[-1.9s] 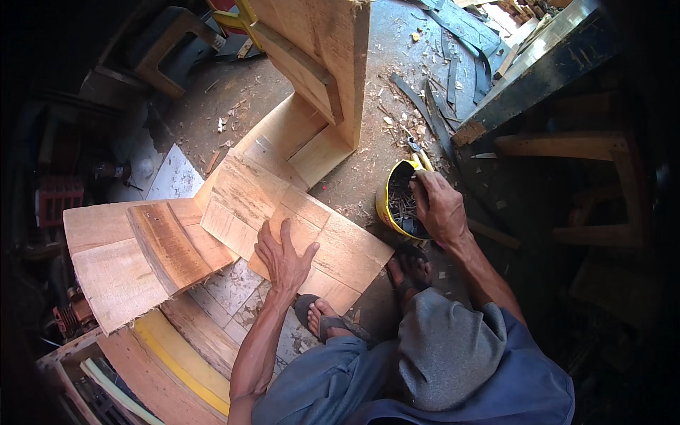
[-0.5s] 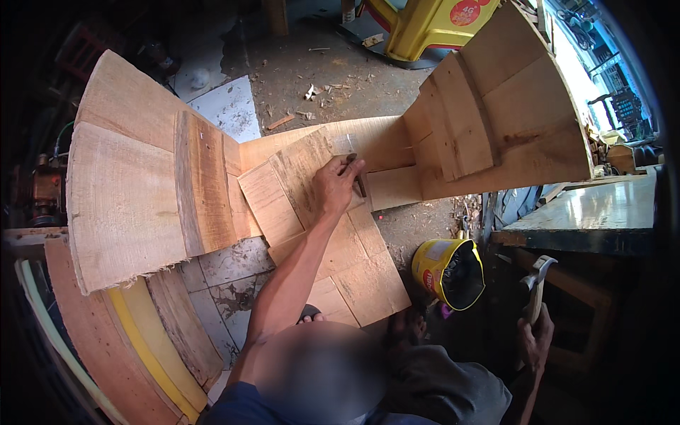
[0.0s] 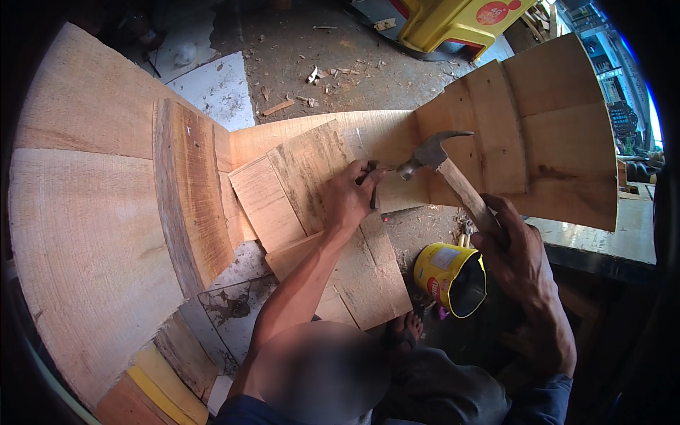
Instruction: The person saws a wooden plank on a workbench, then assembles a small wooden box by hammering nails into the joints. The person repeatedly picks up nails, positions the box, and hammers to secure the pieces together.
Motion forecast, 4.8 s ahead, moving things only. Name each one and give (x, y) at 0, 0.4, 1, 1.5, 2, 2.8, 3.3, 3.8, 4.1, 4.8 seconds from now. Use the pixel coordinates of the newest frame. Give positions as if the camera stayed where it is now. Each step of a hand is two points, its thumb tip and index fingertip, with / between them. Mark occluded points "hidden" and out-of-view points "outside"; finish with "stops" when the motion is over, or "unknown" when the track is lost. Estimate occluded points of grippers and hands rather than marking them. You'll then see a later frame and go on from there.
claw hammer: (459, 186) (400, 148) (409, 142) (417, 147) (398, 138) (454, 200) (428, 223) (397, 227) (384, 232) (386, 243)
large nail-shaped metal punch: (371, 181) (357, 176) (372, 177) (373, 178) (362, 179) (362, 201) (363, 182) (358, 198) (359, 207) (318, 209)
left hand: (379, 173)/(369, 168) (372, 172)/(365, 174) (385, 177)/(376, 174) (386, 178)/(376, 177) (373, 176)/(363, 175) (378, 196)/(371, 202) (372, 176)/(364, 185) (359, 185)/(359, 194) (370, 201)/(366, 200) (314, 195)/(322, 207)
right hand: (479, 238)/(486, 203) (426, 172)/(411, 137) (438, 148)/(422, 123) (443, 158)/(430, 145) (426, 147)/(415, 128) (461, 233)/(468, 213) (424, 243)/(432, 234) (393, 234)/(381, 239) (374, 243)/(368, 250) (375, 251)/(377, 262)

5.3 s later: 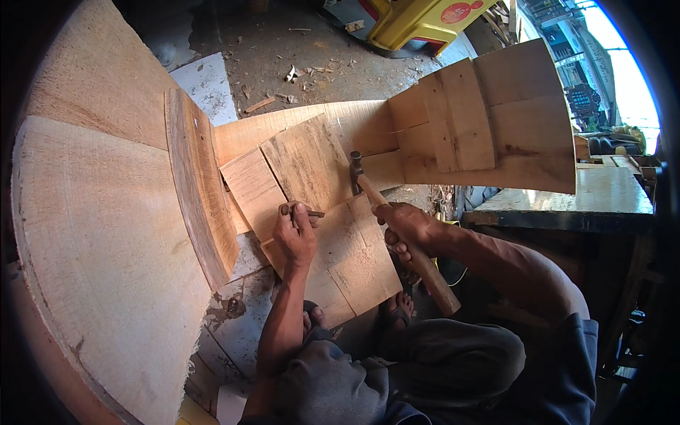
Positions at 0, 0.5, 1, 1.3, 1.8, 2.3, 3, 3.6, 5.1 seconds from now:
claw hammer: (385, 212) (385, 206) (379, 204) (369, 215) (364, 202) (371, 212) hidden hidden (409, 224)
large nail-shaped metal punch: (301, 211) (300, 212) (301, 210) (308, 202) (400, 340) (452, 325) (441, 133) (435, 158) (337, 193)
left hand: (300, 204)/(304, 208) (299, 205)/(303, 209) (302, 202)/(306, 208) (318, 200)/(316, 205) (419, 330)/(411, 318) (452, 335)/(440, 324) (464, 132)/(458, 172) (455, 165)/(434, 196) (347, 196)/(349, 193)
right hand: (376, 209)/(382, 225) (375, 201)/(387, 221) (367, 206)/(381, 218) (367, 232)/(376, 221) (364, 230)/(366, 217) (364, 219)/(370, 224) (347, 181)/(344, 192) (355, 162)/(345, 172) (407, 249)/(413, 227)

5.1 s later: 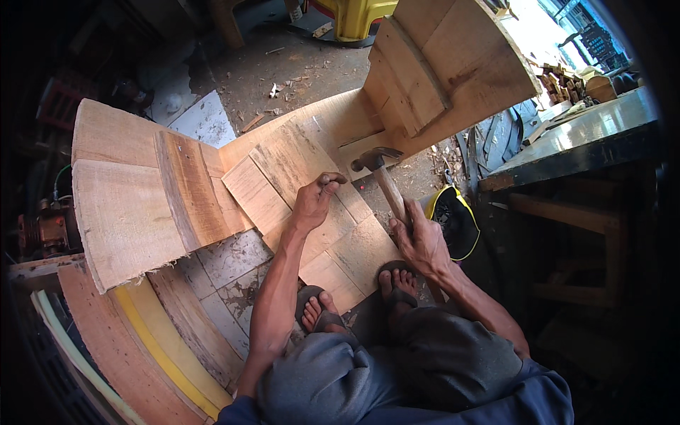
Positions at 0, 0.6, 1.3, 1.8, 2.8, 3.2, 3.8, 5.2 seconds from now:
wooden panel with cross batten: (313, 218) (313, 218) (313, 218) (315, 220) (317, 212) (293, 239) (296, 245) (303, 234)
claw hammer: (393, 197) (381, 198) (390, 251) (413, 238) (389, 202) (376, 225) (449, 192) (533, 256)
large nail-shaped metal punch: (327, 181) (333, 182) (351, 196) (359, 193) (280, 202) (282, 233) (284, 225) (309, 223)
left hand: (336, 181)/(341, 179) (340, 183)/(342, 183) (354, 198)/(349, 188) (364, 200)/(355, 197) (282, 196)/(298, 193) (289, 230)/(297, 223) (297, 234)/(303, 233) (317, 234)/(318, 222)
right hand: (394, 222)/(400, 200) (381, 224)/(387, 197) (400, 274)/(407, 268) (415, 256)/(420, 249) (384, 242)/(395, 221) (370, 269)/(376, 248) (428, 271)/(434, 213) (430, 286)/(437, 259)

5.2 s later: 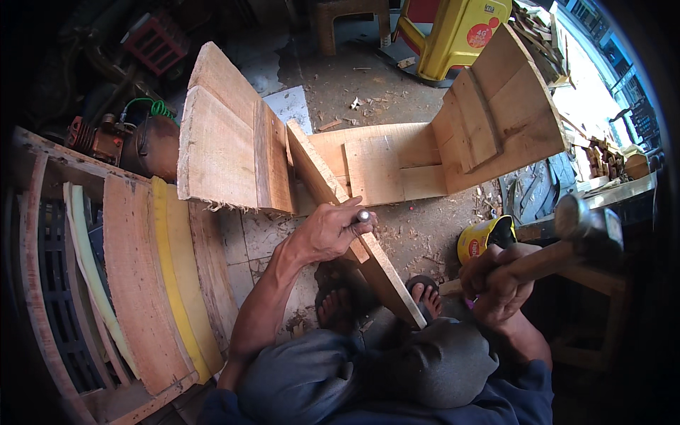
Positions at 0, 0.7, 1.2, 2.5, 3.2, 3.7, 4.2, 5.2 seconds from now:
wooden panel with cross batten: (351, 228) (349, 231) (365, 187) (401, 216) (400, 213) (398, 210) (399, 210) (396, 219)
claw hammer: (542, 260) (442, 243) (512, 229) (448, 217) (427, 234) (419, 239) (420, 235) (415, 250)
large nail-shaped metal punch: (362, 217) (355, 224) (351, 180) (409, 182) stops
left hand: (369, 225)/(371, 217) (336, 248)/(365, 206) (332, 185)/(361, 160) (404, 234)/(388, 200) (398, 232)/(382, 197) (392, 230)/(378, 198) (395, 227)/(382, 196) (389, 239)/(378, 204)
right hand: (461, 271)/(468, 256) (440, 271)/(449, 266) (496, 259)/(500, 253) (441, 246)/(456, 238) (422, 255)/(434, 248) (413, 257)/(424, 246) (411, 247)/(422, 236) (407, 258)/(417, 249)

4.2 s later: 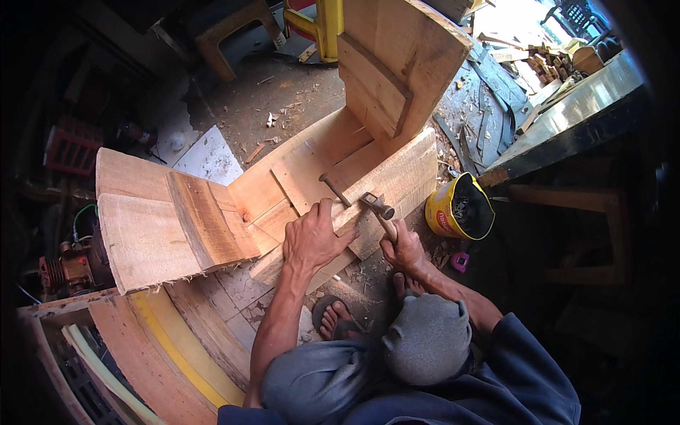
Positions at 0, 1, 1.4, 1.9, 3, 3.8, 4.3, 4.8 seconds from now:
wooden panel with cross batten: (353, 215) (355, 222) (353, 219) (351, 220) (343, 223) (413, 201) hidden hidden
claw hammer: (387, 225) (386, 243) (385, 219) (381, 213) (435, 246) hidden hidden hidden
large nail-shaped metal punch: (335, 190) (335, 190) (336, 193) (289, 207) (292, 217) hidden hidden hidden
left hand: (354, 234)/(329, 210) (354, 248)/(328, 219) (351, 192)/(340, 186) (299, 190)/(296, 203) (298, 192)/(294, 204) (400, 97)/(356, 99) unknown
right hand: (383, 240)/(389, 225) (382, 254)/(388, 241) (385, 242)/(392, 229) (392, 244)/(398, 233) (436, 270)/(441, 260) (620, 303)/(635, 275) unknown

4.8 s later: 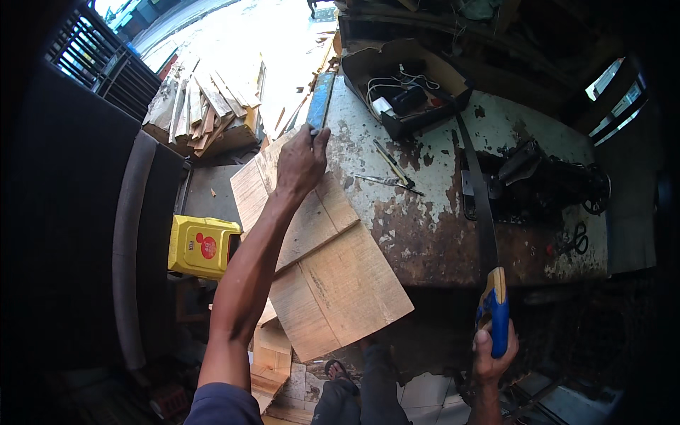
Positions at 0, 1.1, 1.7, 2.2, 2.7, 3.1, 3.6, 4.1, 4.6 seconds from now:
hand saw with blue handle: (486, 234) (372, 297) (373, 322) (377, 327) (355, 267) (352, 272) (376, 358) (358, 276) (379, 345)
left hand: (327, 132)/(314, 143) (311, 199)/(302, 200) (312, 199)/(302, 200) (314, 193)/(305, 193) (313, 193)/(305, 194) (315, 192)/(306, 192) (315, 191)/(306, 192) (314, 192)/(305, 191) (315, 186)/(306, 186)
right hand: (479, 333)/(483, 334) (404, 370)/(417, 374) (402, 390)/(413, 391) (402, 389)/(409, 390) (384, 343)/(391, 352) (386, 362)/(390, 365) (398, 403)/(399, 400) (393, 371)/(391, 361) (398, 410)/(401, 405)

